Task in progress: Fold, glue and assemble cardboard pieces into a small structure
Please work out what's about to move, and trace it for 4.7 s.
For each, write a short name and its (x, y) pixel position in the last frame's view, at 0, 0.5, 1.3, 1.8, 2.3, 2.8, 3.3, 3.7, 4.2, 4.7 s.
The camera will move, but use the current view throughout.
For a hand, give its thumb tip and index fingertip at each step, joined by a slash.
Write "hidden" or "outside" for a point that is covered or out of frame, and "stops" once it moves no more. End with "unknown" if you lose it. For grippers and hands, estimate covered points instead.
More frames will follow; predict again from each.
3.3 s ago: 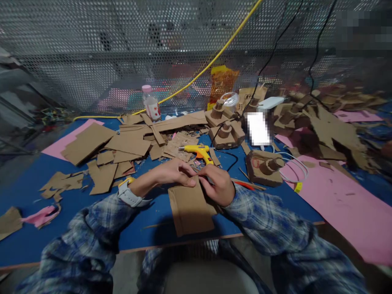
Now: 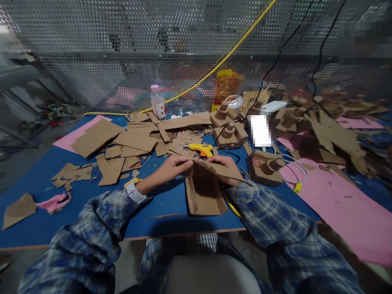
folded cardboard piece with flaps: (207, 184) (199, 195) (189, 242) (188, 256) (172, 160) (186, 193) (200, 220) (196, 228) (197, 222) (197, 225)
left hand: (196, 167)/(199, 166) (192, 168)/(194, 168) (171, 242)/(183, 226) (159, 239)/(173, 213) (172, 208)/(170, 208) (187, 213)/(194, 205) (186, 218)/(196, 213) (188, 219)/(194, 216) (194, 218)/(205, 210) (195, 216)/(200, 214)
right hand: (206, 170)/(203, 167) (203, 172)/(203, 172) (202, 233)/(196, 232) (215, 217)/(208, 201) (211, 206)/(198, 202) (206, 219)/(196, 228) (212, 219)/(200, 212) (209, 220)/(196, 210) (206, 225)/(198, 208) (207, 217)/(202, 212)

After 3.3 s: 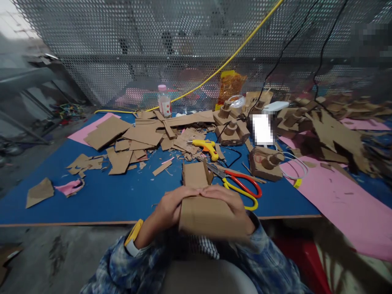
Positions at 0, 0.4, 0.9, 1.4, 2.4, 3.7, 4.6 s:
folded cardboard piece with flaps: (202, 203) (198, 210) (199, 205) (199, 207) (196, 210) (196, 194) (195, 190)
left hand: (189, 201)/(198, 197) (191, 202)/(196, 201) (196, 201)/(207, 195) (197, 199)/(202, 199) (187, 216)/(192, 210) (186, 215)/(192, 213) (193, 210)/(194, 214)
right hand: (212, 202)/(202, 196) (210, 204)/(198, 194) (207, 209)/(201, 192) (208, 201)/(203, 196) (207, 210)/(203, 208) (205, 215)/(202, 214) (200, 207)/(199, 215)

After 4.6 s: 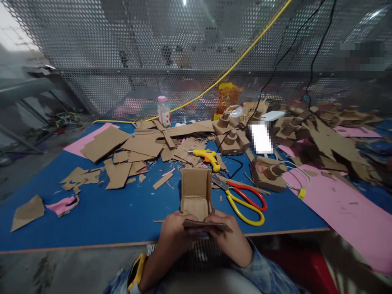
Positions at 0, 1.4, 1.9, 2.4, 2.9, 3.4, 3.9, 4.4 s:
folded cardboard piece with flaps: (198, 204) (198, 207) (198, 205) (199, 215) (197, 195) (199, 191) (200, 198) (198, 196)
left hand: (196, 226)/(199, 231) (185, 226)/(191, 223) (181, 225)/(190, 225) (183, 231)/(194, 225) (181, 219)/(192, 217) (186, 209)/(184, 215) (185, 217)/(183, 225) (190, 218)/(189, 216)
right hand: (205, 223)/(204, 233) (209, 230)/(206, 223) (213, 225)/(205, 228) (210, 234)/(204, 230) (214, 221)/(203, 219) (208, 209)/(208, 214) (208, 230)/(205, 225) (210, 217)/(206, 223)

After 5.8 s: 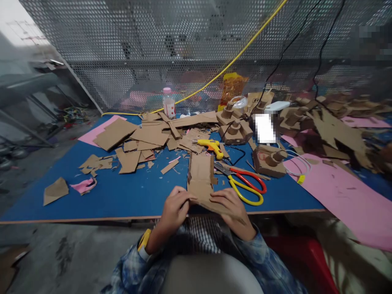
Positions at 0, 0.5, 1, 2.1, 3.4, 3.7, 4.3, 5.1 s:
left hand: (189, 199)/(197, 201) (192, 201)/(192, 205) (192, 201)/(189, 207) (191, 206)/(191, 209) (193, 204)/(188, 209) (193, 207)/(192, 209) (194, 206)/(193, 208) (161, 186)/(163, 188)
right hand: (215, 207)/(210, 203) (213, 205)/(213, 208) (212, 204)/(210, 205) (216, 207)/(216, 209) (209, 199)/(218, 206) (213, 207)/(212, 205) (210, 205)/(213, 211) (218, 200)/(219, 203)

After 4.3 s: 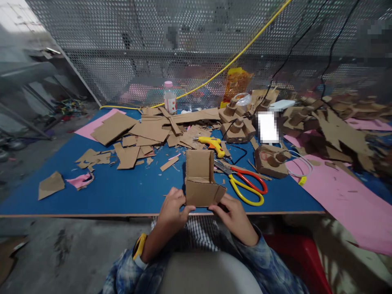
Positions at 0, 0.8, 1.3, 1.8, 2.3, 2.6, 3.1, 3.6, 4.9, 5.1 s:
folded cardboard piece with flaps: (202, 180) (208, 179) (205, 179) (204, 181) (202, 181) (201, 193) (201, 181) (201, 187) (204, 201) (202, 202)
thin cardboard sliver: hidden (167, 183) (155, 174) (149, 176) (144, 181) (141, 184) stops
left hand: (193, 204)/(192, 206) (160, 183)/(162, 185) (147, 174)/(150, 173) (143, 174)/(151, 173) (165, 185)/(162, 169) (191, 211)/(197, 209) (192, 199)/(190, 204) (191, 205)/(193, 206) (189, 225)/(189, 229) (192, 228)/(192, 235)
right hand: (210, 204)/(212, 209) (219, 199)/(219, 202) (216, 201)/(216, 203) (216, 201)/(213, 202) (213, 203)/(211, 204) (216, 209)/(209, 207) (215, 204)/(211, 207) (216, 205)/(210, 207) (216, 223)/(211, 231) (215, 226)/(210, 238)

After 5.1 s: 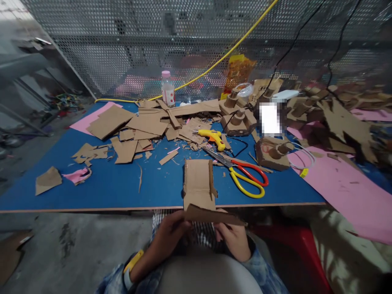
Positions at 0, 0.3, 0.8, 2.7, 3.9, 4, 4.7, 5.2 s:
folded cardboard piece with flaps: (202, 195) (202, 193) (200, 196) (183, 170) (201, 188) (201, 189) (204, 189) (206, 200)
left hand: (192, 221)/(192, 228) (192, 216)/(192, 224) (199, 225)/(200, 226) (182, 187)/(181, 197) (192, 212)/(190, 210) (190, 212)/(192, 213) (194, 205)/(197, 205) (197, 213)/(200, 213)
right hand: (215, 219)/(210, 230) (214, 219)/(208, 227) (209, 219)/(201, 221) (296, 130)/(294, 134) (214, 210)/(210, 206) (215, 213)/(207, 209) (215, 211)/(212, 205) (222, 214)/(216, 212)

